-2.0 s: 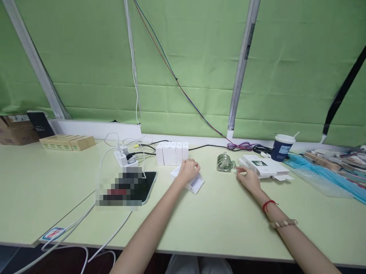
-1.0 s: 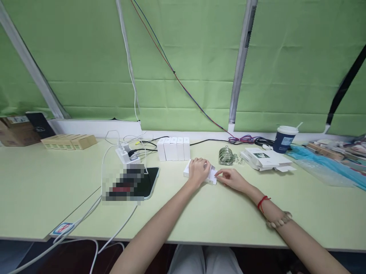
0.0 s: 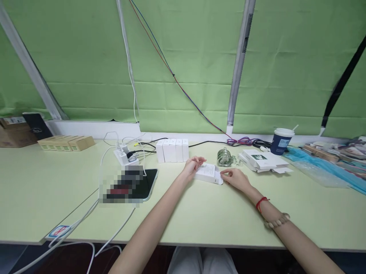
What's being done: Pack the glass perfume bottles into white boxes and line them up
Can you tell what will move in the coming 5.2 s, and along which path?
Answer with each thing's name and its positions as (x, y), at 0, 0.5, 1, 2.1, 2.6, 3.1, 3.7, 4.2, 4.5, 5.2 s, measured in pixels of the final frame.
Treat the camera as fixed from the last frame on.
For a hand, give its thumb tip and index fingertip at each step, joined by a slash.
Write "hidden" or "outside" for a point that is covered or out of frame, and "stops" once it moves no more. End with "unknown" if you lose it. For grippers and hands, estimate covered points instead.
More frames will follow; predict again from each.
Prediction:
white perfume box with green picture: (206, 173) (209, 175) (206, 174) (204, 169) (205, 168) (201, 165) (201, 169) (201, 169) (203, 170) (207, 166)
white cardboard box insert: hidden hidden hidden (220, 172) (223, 168) (224, 158) (254, 147) (285, 156) (280, 154) (281, 159)
left hand: (198, 167)/(197, 163) (200, 164)/(196, 163) (211, 170)/(214, 169) (222, 181)/(216, 162) (219, 179)/(215, 160) (214, 171)/(209, 156) (211, 173)/(209, 164) (212, 174)/(210, 166) (213, 175)/(212, 167) (219, 177)/(215, 158)
right hand: (222, 175)/(221, 175) (222, 178)/(223, 177) (220, 179)/(222, 175) (221, 175)/(222, 174) (220, 171)/(223, 175) (236, 156)/(235, 161) (268, 151)/(263, 157) (290, 160)/(283, 156) (285, 161)/(286, 160) (276, 152)/(275, 153)

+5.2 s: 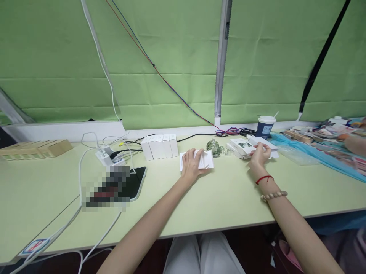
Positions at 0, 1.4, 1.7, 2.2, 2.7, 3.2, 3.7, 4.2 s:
white perfume box with green picture: (196, 160) (204, 162) (214, 142) (236, 132) (234, 129) (238, 131) (243, 140) (243, 140)
left hand: (208, 169)/(203, 151) (209, 168)/(208, 165) (206, 167)/(207, 166) (206, 169)/(207, 170) stops
right hand: (259, 139)/(258, 141) (212, 164)/(208, 155) (225, 148)/(224, 144) (245, 136)/(239, 135) (243, 137)/(240, 136) (242, 141)/(242, 135) (257, 141)/(255, 136) (253, 145)/(252, 139)

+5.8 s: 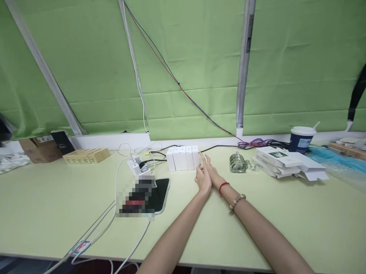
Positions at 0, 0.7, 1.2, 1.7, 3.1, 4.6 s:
white perfume box: (196, 158) (196, 157) (200, 160) (206, 160) (206, 163) (205, 163)
left hand: (204, 165)/(202, 164) (204, 164)/(205, 162) (206, 164)/(211, 164) (202, 164)/(202, 163) (202, 163)/(209, 168) (202, 165)/(210, 169)
right hand: (200, 169)/(196, 158) (202, 166)/(193, 154) (208, 163)/(203, 151) (210, 165)/(212, 156) (213, 162)/(211, 161) unknown

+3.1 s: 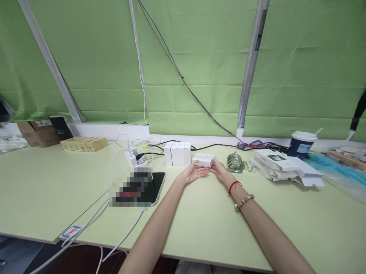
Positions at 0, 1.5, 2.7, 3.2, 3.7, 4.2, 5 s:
left hand: (199, 161)/(206, 166) (199, 162)/(206, 167) (209, 165)/(209, 168) (209, 165)/(205, 168) (208, 161)/(205, 170) (214, 171)/(212, 166) (213, 170)/(211, 172)

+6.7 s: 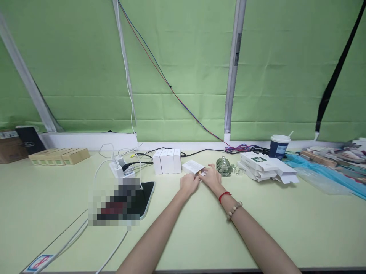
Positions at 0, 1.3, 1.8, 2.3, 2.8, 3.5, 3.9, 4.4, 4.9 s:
pink glass perfume bottle: hidden (205, 164) (207, 166) (206, 169) (201, 175) stops
left hand: (197, 176)/(196, 183) (199, 176)/(198, 183) (199, 177)/(199, 182) (201, 178)/(199, 170) (207, 181)/(200, 171) (204, 179)/(200, 175) stops
right hand: (200, 175)/(201, 173) (207, 164)/(207, 164) (214, 162)/(213, 163) (215, 161)/(210, 161) (205, 163)/(201, 168) (203, 163)/(204, 156) (204, 162)/(204, 156) (201, 164)/(201, 159) (203, 164)/(204, 159)

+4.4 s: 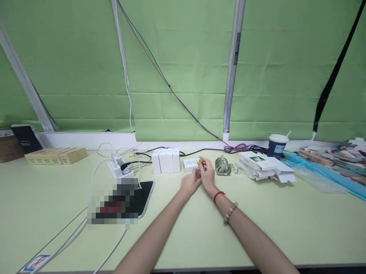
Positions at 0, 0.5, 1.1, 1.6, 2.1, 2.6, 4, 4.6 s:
left hand: (202, 177)/(198, 174) (203, 177)/(198, 175) (204, 178)/(197, 175) (204, 179)/(197, 175) (196, 172)/(189, 166) (202, 175)/(202, 168) stops
right hand: (200, 163)/(199, 158) (202, 163)/(203, 158) (209, 158)/(213, 156) (209, 159)/(213, 157) (205, 162)/(206, 162) (204, 162)/(203, 161) (203, 162)/(202, 165) (203, 163)/(202, 165)

